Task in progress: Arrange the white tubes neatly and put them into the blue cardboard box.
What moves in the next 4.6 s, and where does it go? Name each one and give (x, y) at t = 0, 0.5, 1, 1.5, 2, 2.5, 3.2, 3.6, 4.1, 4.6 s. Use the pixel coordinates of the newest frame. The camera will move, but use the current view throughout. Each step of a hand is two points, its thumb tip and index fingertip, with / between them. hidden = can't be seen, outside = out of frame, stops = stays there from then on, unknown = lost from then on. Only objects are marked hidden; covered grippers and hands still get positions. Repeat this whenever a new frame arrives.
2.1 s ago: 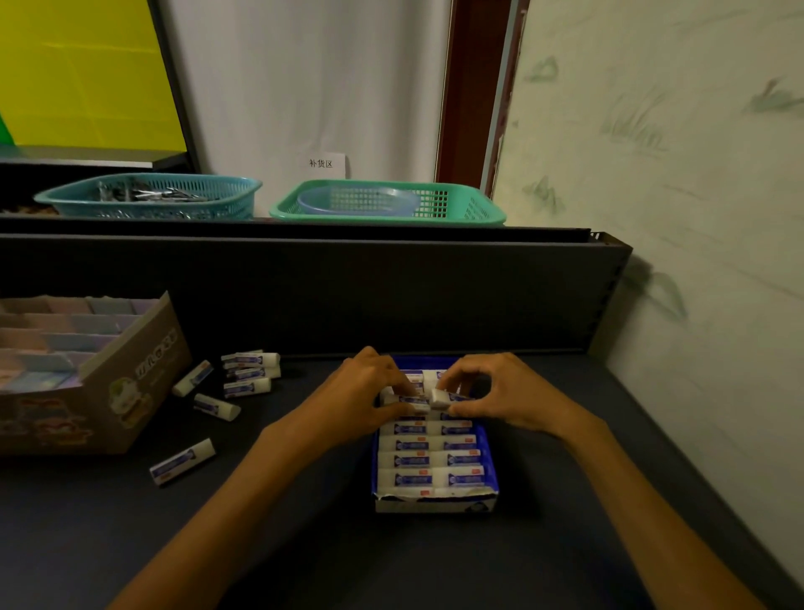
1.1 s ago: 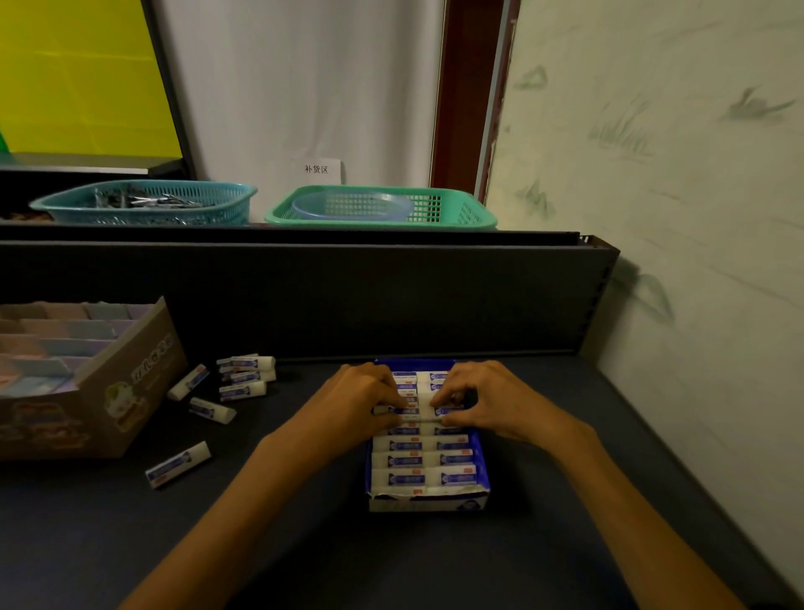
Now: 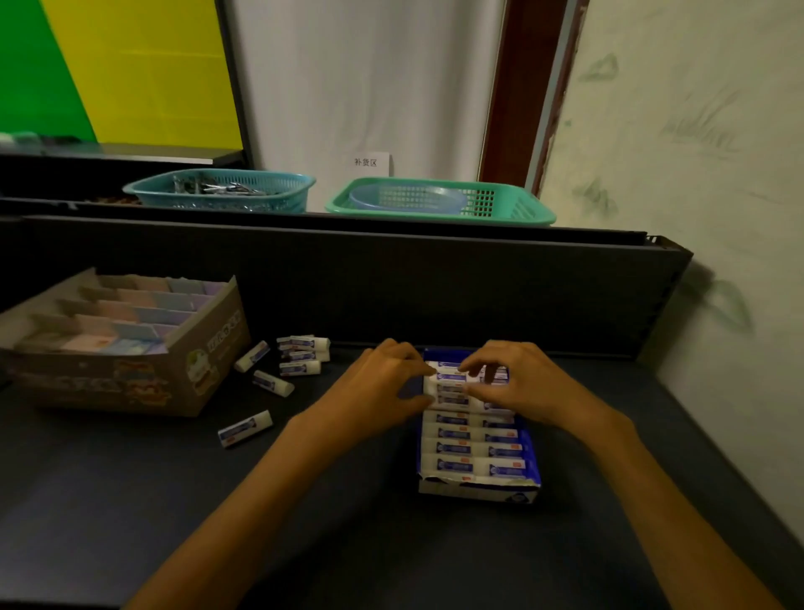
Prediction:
white tube: (273, 384) (273, 384) (275, 385) (263, 379) (286, 354) (350, 358) (421, 370) (443, 389) (448, 409) (448, 412)
white tube: (300, 369) (300, 369) (300, 369) (309, 378) (349, 355) (416, 355) (488, 359) (495, 386) (497, 412) (496, 416)
left hand: (433, 393)/(441, 360) (282, 383)/(290, 350) (263, 392)/(285, 366) (274, 381)/(283, 365) (293, 363)/(293, 338) (356, 367)/(364, 341) (428, 379)/(435, 354) (451, 397)/(459, 369) (458, 420)/(465, 392) (458, 423)/(465, 394)
right hand: (464, 387)/(457, 368) (334, 373)/(324, 343) (305, 376)/(289, 348) (317, 376)/(313, 367) (356, 361)/(350, 344) (415, 351)/(410, 314) (480, 371)/(473, 357) (497, 403)/(493, 371) (499, 420)/(486, 397) (495, 425)/(483, 396)

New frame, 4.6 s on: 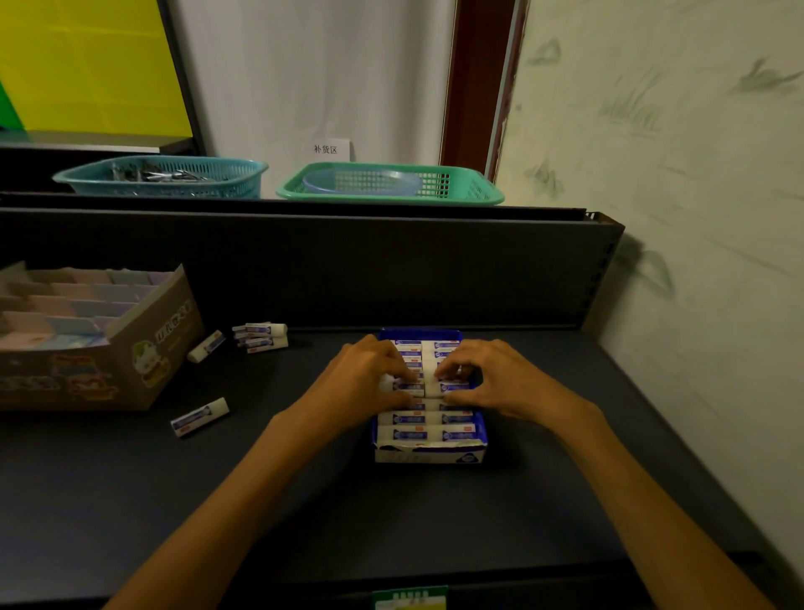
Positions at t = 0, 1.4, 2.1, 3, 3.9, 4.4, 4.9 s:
white tube: (200, 418) (210, 409) (208, 400) (297, 361) (367, 359) (376, 362) (400, 381)
white tube: (266, 331) (266, 331) (273, 326) (373, 338) (436, 361) (426, 365) (456, 376)
left hand: (412, 395)/(419, 368) (217, 409)/(227, 369) (208, 405)/(225, 377) (304, 373)/(305, 340) (369, 369)/(376, 341) (381, 371)/(389, 344) (405, 387)/(416, 360)
right hand: (446, 394)/(435, 368) (285, 351)/(274, 322) (278, 334)/(270, 320) (381, 345)/(375, 328) (418, 381)/(411, 355) (436, 375)/(426, 353) (464, 389)/(457, 367)

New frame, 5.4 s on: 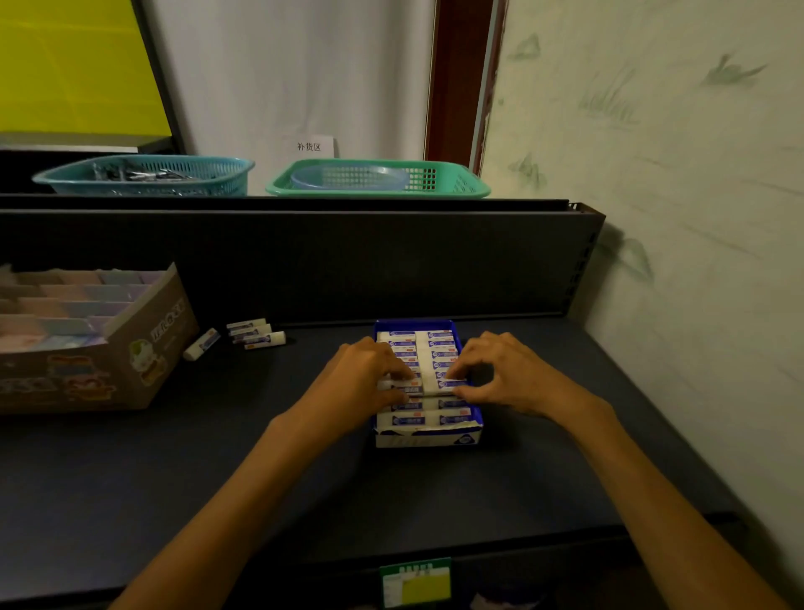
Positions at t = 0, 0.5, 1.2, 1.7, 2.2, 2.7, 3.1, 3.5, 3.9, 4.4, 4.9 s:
white tube: (201, 343) (201, 343) (201, 343) (208, 344) (215, 345) (222, 345) (232, 353) (243, 344) (315, 343) (359, 347) (375, 344)
white tube: (265, 340) (265, 340) (265, 340) (265, 340) (265, 340) (269, 347) (280, 353) (307, 340) (364, 330) (417, 345) (434, 339)
left hand: (406, 390)/(417, 360) (405, 390)/(416, 370) (393, 383)/(400, 352) (243, 361)/(239, 324) (225, 364)/(213, 319) (227, 350)/(228, 327) (231, 360)/(228, 325) (242, 351)/(246, 326) (316, 351)/(315, 324) (360, 355)/(368, 329) (385, 359)/(385, 331)
right hand: (455, 389)/(443, 366) (442, 390)/(430, 366) (434, 384)/(422, 362) (313, 353)/(300, 325) (276, 351)/(257, 319) (271, 345)/(263, 330) (280, 350)/(276, 341) (306, 337)/(296, 328) (369, 331)/(370, 309) (411, 336)/(408, 316) (432, 337)/(426, 318)

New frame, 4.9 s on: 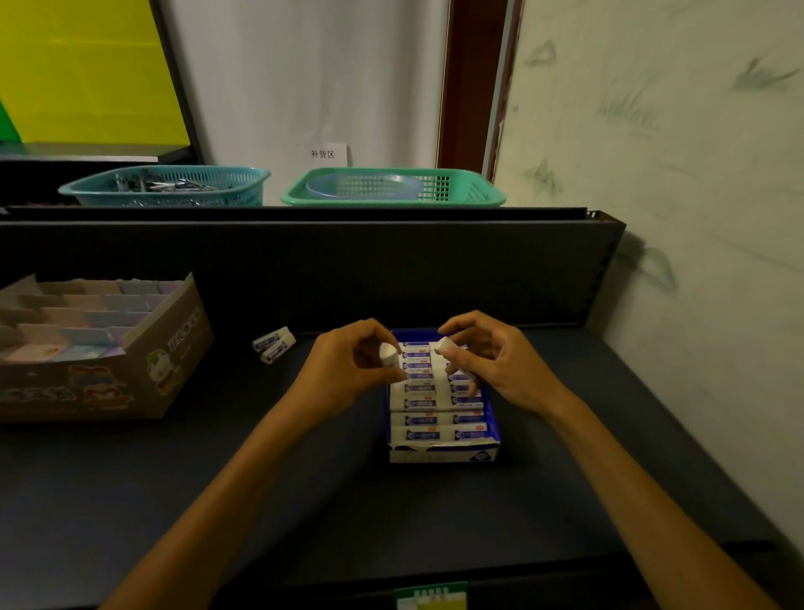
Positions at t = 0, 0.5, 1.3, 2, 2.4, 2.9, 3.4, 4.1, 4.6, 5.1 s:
white tube: (389, 356) (407, 388) (417, 418) (419, 421) (409, 418) stops
white tube: (450, 352) (462, 369) (464, 416) (464, 418) (457, 415) stops
white tube: (270, 338) (270, 338) (270, 338) (270, 338) (270, 338) (270, 338) (270, 338) (277, 351) (285, 345) (343, 356)
white tube: (278, 348) (278, 348) (278, 348) (278, 348) (278, 348) (278, 348) (278, 348) (316, 366) (344, 352) (408, 344)
left hand: (399, 372)/(399, 343) (415, 392)/(422, 364) (423, 419)/(433, 393) (426, 420)/(437, 397) (418, 412)/(426, 387) (271, 371)/(271, 340) (254, 353)/(261, 328) (269, 356)/(274, 327) (284, 358)/(287, 334) (344, 363)/(353, 336)
right hand: (447, 351)/(441, 330) (462, 382)/(455, 349) (460, 421)/(444, 392) (463, 418)/(449, 400) (445, 403)/(438, 383) (341, 372)/(330, 348) (291, 362)/(263, 332) (310, 363)/(300, 352) (340, 358)/(329, 340) (405, 353)/(396, 333)

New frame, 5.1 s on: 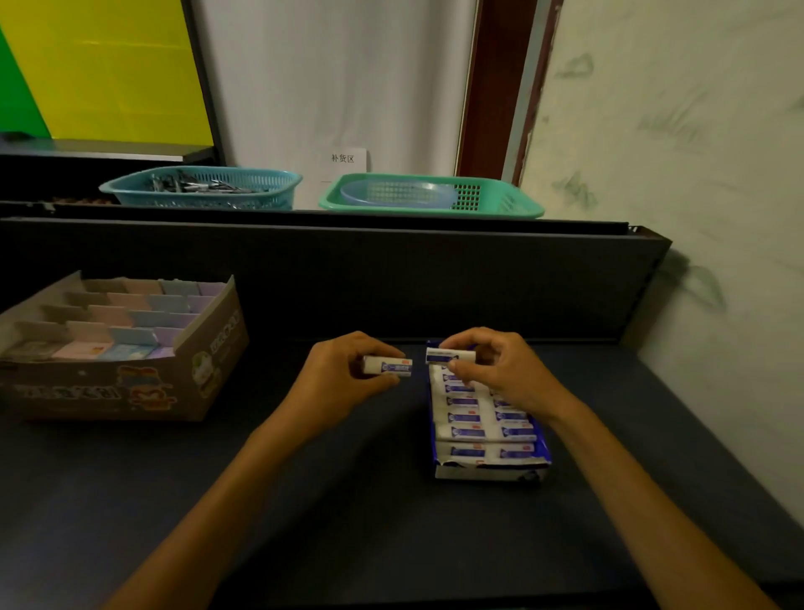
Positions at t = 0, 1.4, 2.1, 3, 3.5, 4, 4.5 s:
blue cardboard box: (486, 416) (486, 416) (486, 416) (486, 416) (467, 404) (417, 380) (361, 378)
white tube: (387, 366) (445, 397) (442, 427) (436, 427) (392, 398) stops
white tube: (451, 356) (494, 382) (489, 429) (485, 428) (437, 394) stops
left hand: (390, 374)/(399, 346) (466, 411)/(480, 381) (467, 448)/(483, 423) (462, 444)/(476, 425) (450, 456)/(430, 376) (312, 406)/(286, 338) (193, 374)/(191, 358)
right hand: (451, 365)/(442, 345) (517, 407)/(507, 374) (517, 447)/(495, 424) (522, 447)/(502, 419) (485, 463)/(491, 367) (421, 435)/(435, 349) (356, 430)/(388, 346)

